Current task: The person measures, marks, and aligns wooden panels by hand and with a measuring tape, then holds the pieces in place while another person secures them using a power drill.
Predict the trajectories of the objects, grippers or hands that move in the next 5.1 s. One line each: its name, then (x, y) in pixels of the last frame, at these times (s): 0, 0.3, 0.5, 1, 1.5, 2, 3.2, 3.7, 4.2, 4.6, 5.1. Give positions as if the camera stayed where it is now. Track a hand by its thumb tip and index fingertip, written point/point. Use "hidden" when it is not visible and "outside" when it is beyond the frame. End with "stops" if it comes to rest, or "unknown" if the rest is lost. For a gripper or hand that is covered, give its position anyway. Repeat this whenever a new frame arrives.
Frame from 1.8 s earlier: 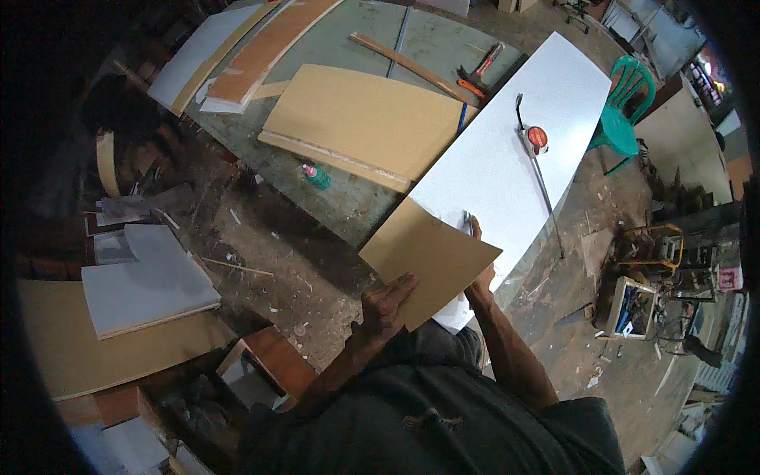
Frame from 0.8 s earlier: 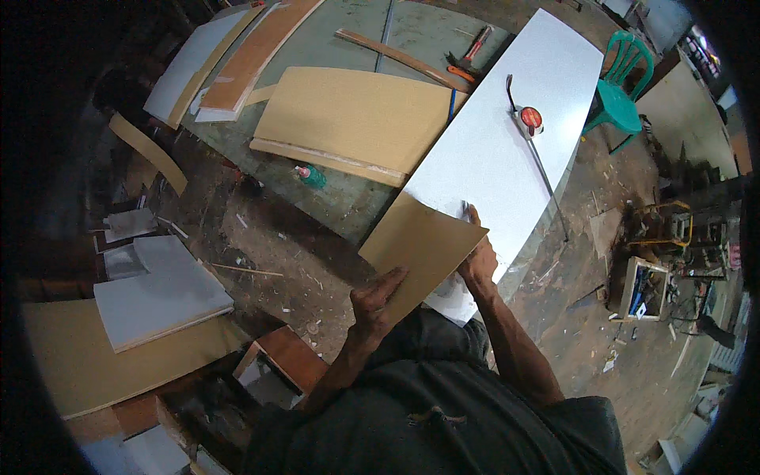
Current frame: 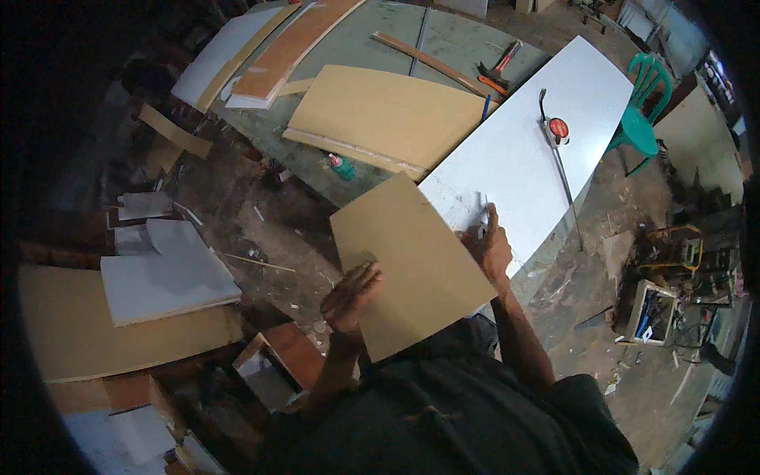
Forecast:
small tan wooden panel: (407, 266) (374, 287) (366, 269) (416, 245) (431, 242) (426, 239) (424, 243) (418, 234) (386, 110) (422, 119) (435, 133)
red utility knife: (483, 221) (476, 225) (485, 234) (497, 222) (494, 195) stops
red and white tape measure: (556, 131) (556, 131) (556, 131) (556, 131) (556, 131) (555, 140) (521, 331) (530, 337) (534, 300) (465, 293) (463, 290)
left hand: (377, 290)/(378, 276) (342, 303)/(344, 292) (335, 297)/(333, 285) (402, 278)/(399, 269) (394, 261)/(397, 243) (402, 269)/(403, 260) (446, 183)/(438, 159) (388, 197)/(386, 173) (307, 148)/(305, 137) (335, 164)/(333, 151) (345, 178)/(345, 163)
right hand: (462, 238)/(494, 206) (460, 232)/(485, 208) (471, 228)/(487, 219) (489, 217)/(501, 201) (537, 141)/(554, 129) (553, 139)/(563, 127) (525, 332)/(526, 322) (539, 330)/(538, 325) (524, 300)/(539, 268) (450, 292)/(467, 251) (448, 289)/(466, 249)

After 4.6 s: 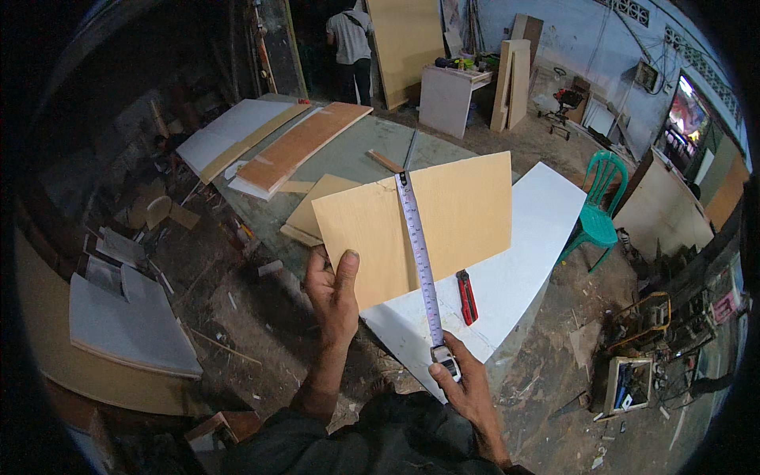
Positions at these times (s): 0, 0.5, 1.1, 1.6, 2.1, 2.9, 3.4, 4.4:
small tan wooden panel: (416, 227) (425, 238) (428, 244) (394, 250) (319, 297) (422, 298) (410, 348) (427, 342)
red and white tape measure: (445, 362) (442, 362) (443, 363) (489, 330) (443, 243) (431, 238) (424, 235) (424, 235)
left hand: (349, 253)/(345, 243) (357, 263)/(354, 254) (355, 271)/(351, 255) (331, 273)/(331, 270) (268, 330)/(266, 321) (410, 377)/(414, 368) (336, 314)/(338, 303) (372, 308)/(367, 296)
right hand: (430, 368)/(443, 337) (428, 367)/(442, 336) (429, 369)/(444, 338) (505, 317)/(498, 308) (430, 249)/(445, 236) (452, 367)/(454, 354) (473, 361)/(471, 347) (472, 379)/(487, 369)

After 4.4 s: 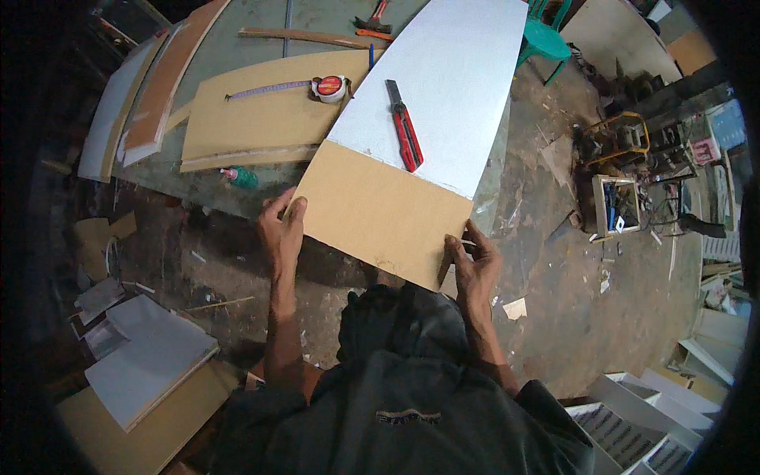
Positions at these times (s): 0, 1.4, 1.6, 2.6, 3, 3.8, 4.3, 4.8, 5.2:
left hand: (303, 201)/(293, 190) (307, 204)/(299, 193) (308, 205)/(300, 194) (311, 209)/(302, 199) (312, 208)/(303, 199) (311, 237)/(305, 195) (307, 236)/(306, 197) (314, 237)/(313, 203) (311, 237)/(309, 203)
right hand: (453, 241)/(467, 222) (445, 243)/(458, 226) (443, 244)/(457, 227) (447, 242)/(458, 229) (447, 242)/(459, 227) (446, 266)/(457, 252) (427, 288)/(439, 273) stops

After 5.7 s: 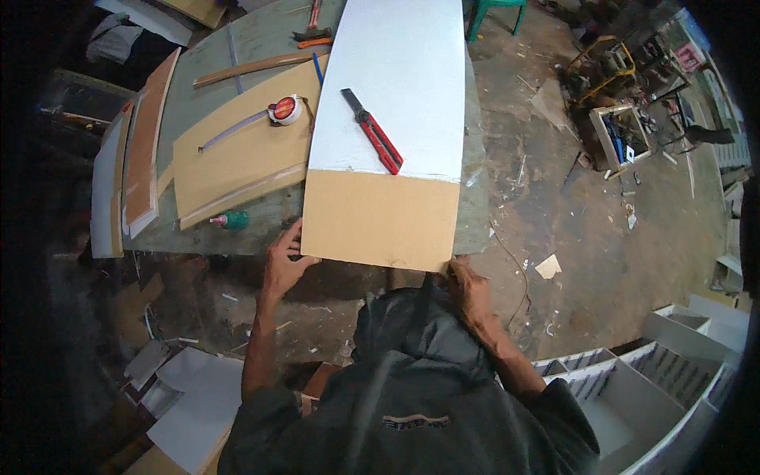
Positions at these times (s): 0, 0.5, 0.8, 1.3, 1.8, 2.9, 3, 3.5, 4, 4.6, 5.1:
small tan wooden panel: (380, 220) (382, 219) (380, 219) (380, 220) (375, 222) (368, 230) stops
red and white tape measure: (285, 110) (285, 110) (285, 110) (285, 110) (285, 110) (318, 131) (359, 168) (391, 168) (421, 200) (420, 210) (410, 210)
left hand: (315, 258)/(298, 218) (316, 260)/(305, 218) (316, 260)/(303, 220) (325, 265)/(302, 217) (324, 253)/(300, 218) (326, 144)/(335, 109) (360, 181)/(366, 136) (293, 228)/(280, 190) (367, 259)/(369, 250) (392, 269)/(386, 256) (391, 261)/(387, 251)
right hand: (445, 277)/(449, 259) (453, 277)/(451, 261) (446, 278)/(450, 259) (449, 282)/(453, 256) (464, 277)/(462, 255) (451, 221)/(475, 173) (406, 222)/(432, 128) (404, 190)/(385, 138) (440, 208)/(401, 196) (430, 218)/(399, 221) (425, 217)/(398, 225)

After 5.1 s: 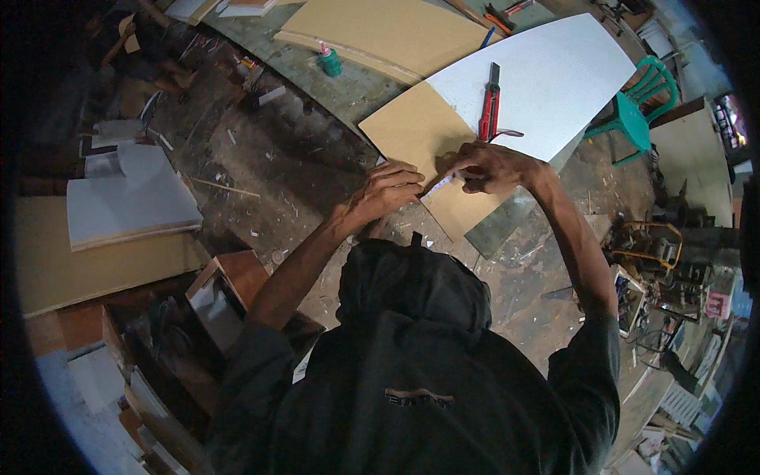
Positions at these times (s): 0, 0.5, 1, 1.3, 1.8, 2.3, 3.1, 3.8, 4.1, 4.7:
red and white tape measure: (471, 172) (469, 169) (467, 172) (463, 149) (427, 47) (412, 51) stops
left hand: (414, 198)/(420, 188) (412, 199)/(419, 189) (409, 199)/(417, 193) (409, 198)/(416, 194) (424, 207)/(427, 200) (366, 170)/(368, 138) (349, 144)/(363, 125) (349, 138)/(358, 126) (350, 139)/(358, 128) (395, 114)/(393, 102)
right hand: (471, 189)/(448, 177) (470, 189)/(447, 179) (468, 192)/(447, 180) (466, 172)/(444, 149) (416, 62)/(425, 51) (542, 181)/(545, 178) (430, 251)/(462, 238) (437, 254)/(459, 238) (437, 255)/(460, 238) (484, 209)/(487, 211)

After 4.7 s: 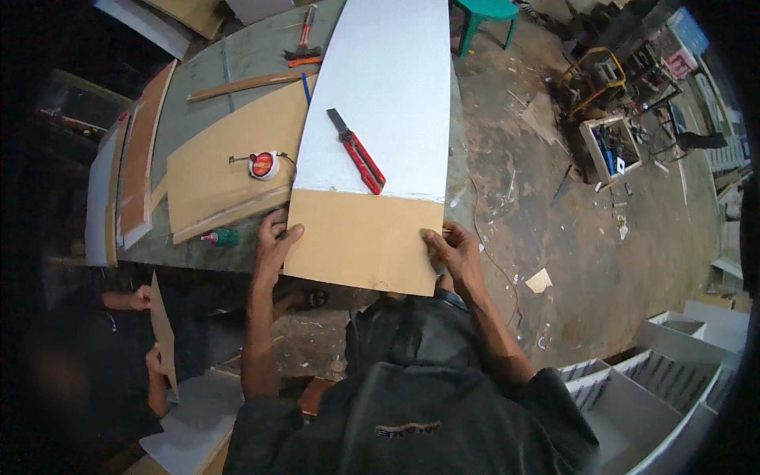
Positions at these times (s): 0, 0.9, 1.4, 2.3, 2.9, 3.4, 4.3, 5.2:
small tan wooden panel: (365, 241) (367, 242) (371, 239) (372, 239) (371, 239) (395, 236) stops
left hand: (300, 230)/(291, 217) (305, 213)/(309, 215) (314, 225)/(303, 210) (311, 289)/(311, 269) (297, 271)/(290, 258) (333, 261)/(322, 251) (426, 246)/(424, 211) (427, 251)/(424, 220)
right hand: (431, 233)/(436, 227) (428, 215)/(425, 220) (429, 257)/(430, 261) (438, 291)/(446, 257) (439, 293)/(449, 259) (455, 280)/(462, 256) (438, 226)/(467, 200) (444, 210)/(452, 222)

